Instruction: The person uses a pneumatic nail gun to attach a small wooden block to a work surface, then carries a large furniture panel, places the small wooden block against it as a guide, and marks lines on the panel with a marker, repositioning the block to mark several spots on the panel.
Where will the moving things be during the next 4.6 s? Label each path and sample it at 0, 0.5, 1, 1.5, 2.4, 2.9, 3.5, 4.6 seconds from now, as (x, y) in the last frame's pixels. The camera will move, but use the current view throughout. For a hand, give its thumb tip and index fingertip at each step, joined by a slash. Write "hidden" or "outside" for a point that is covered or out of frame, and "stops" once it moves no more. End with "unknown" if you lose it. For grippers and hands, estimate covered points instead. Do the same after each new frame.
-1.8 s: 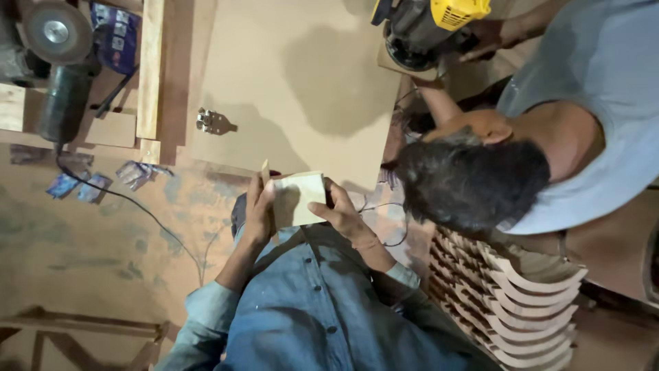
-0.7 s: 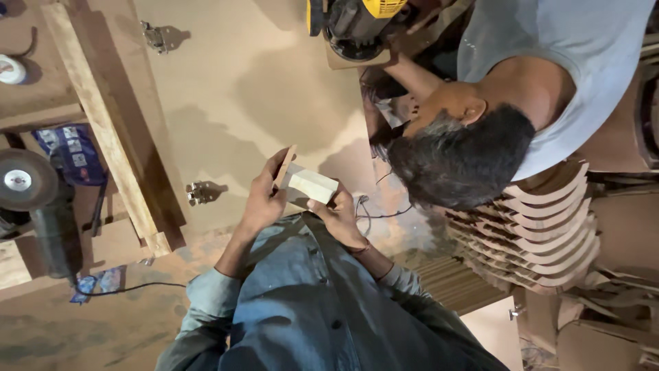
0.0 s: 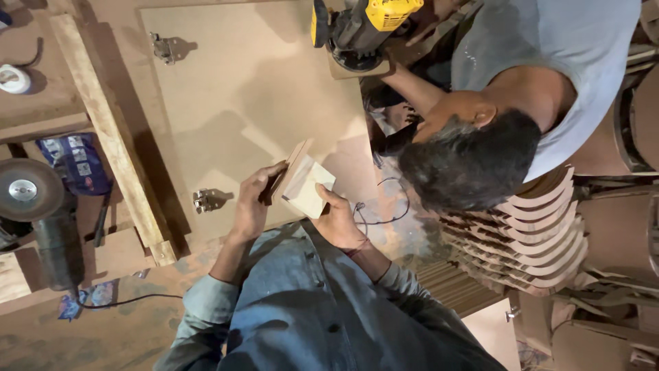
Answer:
small wooden block with guide strip: (307, 185) (308, 182) (288, 184) (253, 188) (261, 194) (288, 210) (357, 162) (350, 161)
left hand: (262, 176)/(283, 165) (286, 186)/(294, 158) (277, 175)/(282, 169) (243, 176)/(244, 173) (248, 176)/(253, 177) (289, 198)/(287, 195) (267, 176)/(263, 171) (317, 187)/(314, 155)
right hand: (321, 184)/(305, 174) (324, 182)/(303, 182) (295, 201)/(281, 211) (280, 218)/(276, 222) (282, 226)/(279, 220) (299, 201)/(312, 165) (365, 152)/(364, 152) (357, 156)/(350, 159)

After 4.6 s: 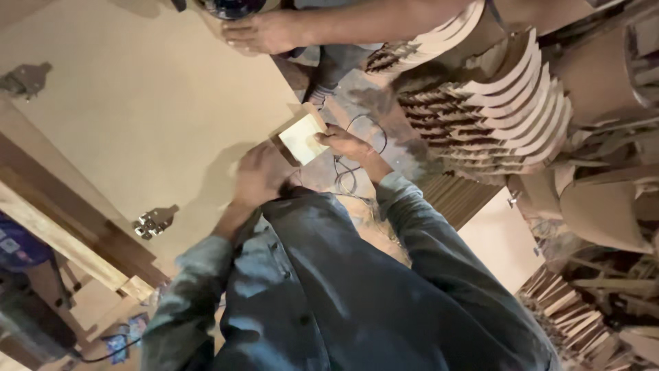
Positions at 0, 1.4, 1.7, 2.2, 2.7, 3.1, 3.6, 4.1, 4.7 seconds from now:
small wooden block with guide strip: (305, 138) (311, 133) (313, 131) (302, 122) (281, 97) (287, 103) (296, 101) (300, 85) (291, 96)
left hand: (285, 174)/(270, 146) (319, 154)/(316, 132) (321, 151)/(319, 131) (320, 151)/(311, 130) (282, 142)/(265, 118) (285, 139)/(277, 112) (290, 119)/(281, 99) (302, 122)/(290, 86) (276, 159)/(269, 135)
right hand: (308, 132)/(305, 136) (307, 106)/(306, 97) (325, 129)/(322, 118) (310, 116)/(309, 103) (284, 86)/(285, 79) (291, 93)/(290, 82) (297, 165)/(298, 161) (294, 84)/(312, 58) (289, 93)/(293, 85)

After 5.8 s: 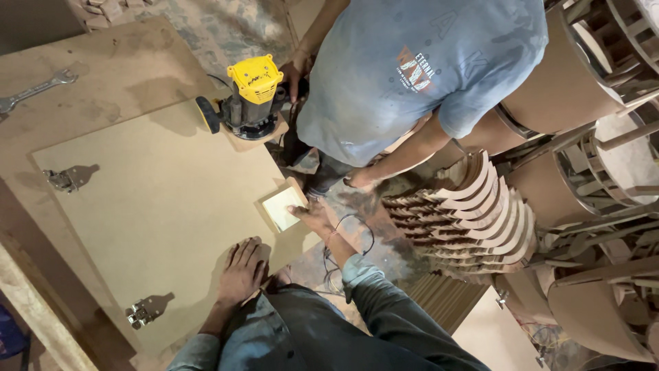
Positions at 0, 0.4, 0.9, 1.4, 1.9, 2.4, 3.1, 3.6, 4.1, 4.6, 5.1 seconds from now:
small wooden block with guide strip: (285, 207) (284, 207) (285, 207) (283, 207) (284, 209) (288, 211) (284, 219) (290, 217) (289, 223) (272, 237) (275, 241)
left hand: (264, 262)/(260, 245) (264, 263)/(259, 243) (264, 262)/(260, 242) (261, 262)/(258, 244) (260, 266)/(257, 248) (266, 270)/(261, 251) (261, 279)/(256, 262) (268, 272)/(262, 257) (262, 267)/(257, 261) (280, 273)/(259, 272) (291, 286)/(270, 281)
right hand: (284, 205)/(292, 203) (284, 206)/(290, 198) (281, 205)/(292, 197) (281, 203)/(292, 193) (283, 205)/(295, 194) (289, 210)/(291, 205) (290, 200)/(292, 194) (293, 192)/(292, 181) (295, 200)/(297, 195) (282, 213)/(279, 206) (283, 217)/(280, 210)

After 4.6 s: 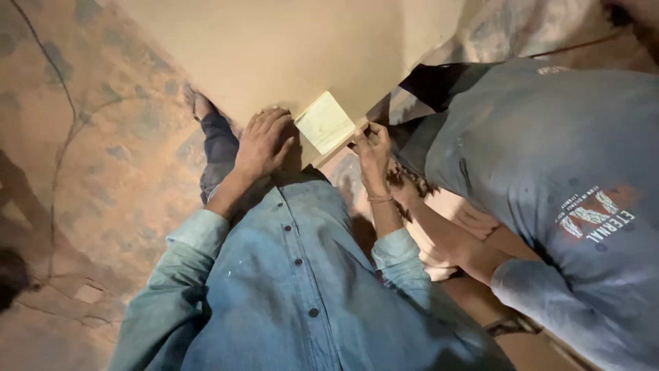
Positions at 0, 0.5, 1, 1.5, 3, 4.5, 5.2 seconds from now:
small wooden block with guide strip: (326, 124) (322, 128) (335, 133) (335, 128) (337, 136) (261, 188) (174, 163)
left hand: (291, 142)/(288, 117) (279, 156)/(280, 132) (291, 162)/(295, 138) (292, 157)/(294, 132) (307, 153)/(303, 133) (250, 186)/(272, 168) (150, 165)/(177, 145)
right hand: (357, 131)/(361, 125) (351, 132)/(356, 126) (364, 140)/(369, 129) (366, 137)/(370, 126) (358, 140)/(371, 126) (299, 202)/(291, 179) (186, 196)/(195, 180)

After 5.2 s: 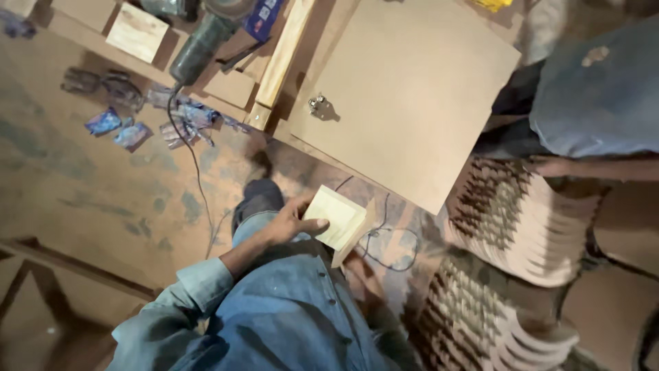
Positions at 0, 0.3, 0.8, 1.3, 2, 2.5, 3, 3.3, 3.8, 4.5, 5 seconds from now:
small wooden block with guide strip: (336, 218) (266, 219) (207, 177) (253, 199) (279, 225) (266, 224) (266, 219) (265, 215) (252, 228) (315, 278) outside
dark marker pen: (241, 56) (241, 56) (259, 74) (337, 229) (331, 212) (330, 213) (318, 204) (318, 201) (301, 228) (324, 346) outside
left hand: (324, 224)/(331, 206) (236, 206)/(259, 195) (199, 120)/(210, 137) (296, 165)/(286, 183) (330, 205)/(311, 215) (318, 204)/(298, 213) (317, 198)/(299, 209) (316, 193)/(296, 206) (299, 205)/(280, 215) (349, 275)/(338, 279) outside/(344, 367)
right hand: (333, 250)/(332, 237) (255, 120)/(246, 104) (246, 86)/(245, 79) (349, 222)/(345, 214) (322, 212)/(316, 205) (315, 207)/(339, 192) (306, 196)/(321, 186) (301, 195)/(319, 182) (285, 213)/(300, 199) (330, 328)/(326, 321) outside

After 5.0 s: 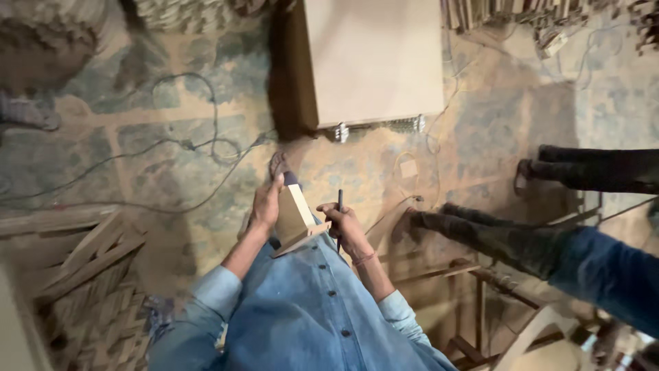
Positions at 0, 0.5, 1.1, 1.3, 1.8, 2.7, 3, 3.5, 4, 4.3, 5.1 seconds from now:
small wooden block with guide strip: (295, 216) (320, 186) (398, 184) (420, 179) (369, 137) (330, 129) (332, 124) (392, 151) (432, 116) (438, 113) (428, 119)
dark marker pen: (340, 216) (418, 154) (455, 123) (468, 116) (467, 103) (457, 67) (467, 43) outside outside outside (519, 72)
large MDF panel with metal hinges: (375, 54) (375, 54) (375, 54) (375, 54) (375, 54) (374, 49) (389, 42) (437, 34) (447, 12) (437, 35) (423, 66)
left hand: (279, 177)/(283, 196) (306, 151)/(312, 155) (374, 160)/(371, 169) (398, 151)/(394, 159) (345, 126)/(341, 130) (306, 111)/(303, 121) (321, 97)/(310, 106) (381, 121)/(373, 126) (416, 100)/(414, 110) (424, 97)/(423, 106) (434, 108)/(433, 115)
right hand: (326, 209)/(320, 210) (407, 146)/(397, 147) (444, 120)/(433, 122) (456, 111)/(446, 115) (451, 92)/(443, 97) (446, 53)/(445, 65) (456, 31)/(454, 44) outside outside outside (528, 72)/(516, 44)

